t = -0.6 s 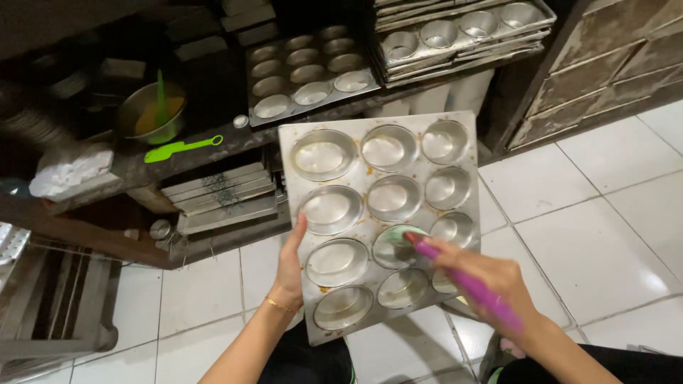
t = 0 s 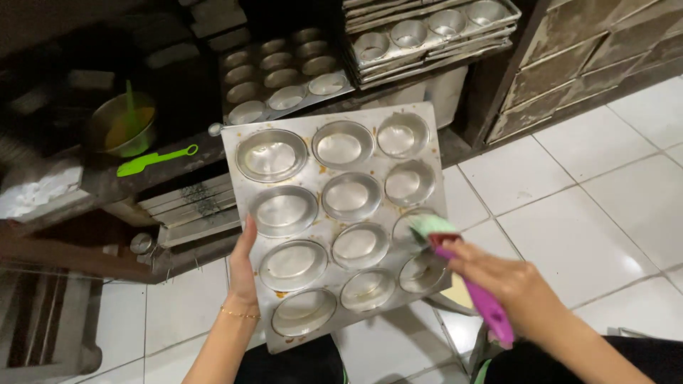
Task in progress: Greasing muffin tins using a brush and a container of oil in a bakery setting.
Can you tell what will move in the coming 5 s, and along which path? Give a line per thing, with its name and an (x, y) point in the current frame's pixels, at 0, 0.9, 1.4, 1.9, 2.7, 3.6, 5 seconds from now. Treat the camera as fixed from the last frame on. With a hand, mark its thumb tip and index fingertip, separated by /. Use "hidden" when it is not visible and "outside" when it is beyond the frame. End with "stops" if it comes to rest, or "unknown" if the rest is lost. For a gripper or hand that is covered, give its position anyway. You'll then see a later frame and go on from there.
twelve-cup metal muffin tin: (350, 222) (367, 246) (383, 250) (389, 252) (384, 245) (397, 264) (373, 262)
purple-handled brush with green bristles: (467, 274) (480, 271) (500, 268) (458, 245) (399, 245) (417, 198) (492, 221)
left hand: (253, 221)/(283, 211) (268, 229)/(295, 224) (289, 231)/(319, 229) (308, 232)/(337, 234) (311, 235)/(347, 231) (326, 249)/(348, 247) (281, 241)/(308, 237)
right hand: (470, 279)/(454, 262) (475, 269)/(461, 256) (465, 269)/(456, 260) (433, 256)/(423, 244) (382, 252)/(367, 243) (400, 207)/(390, 196) (484, 224)/(471, 207)

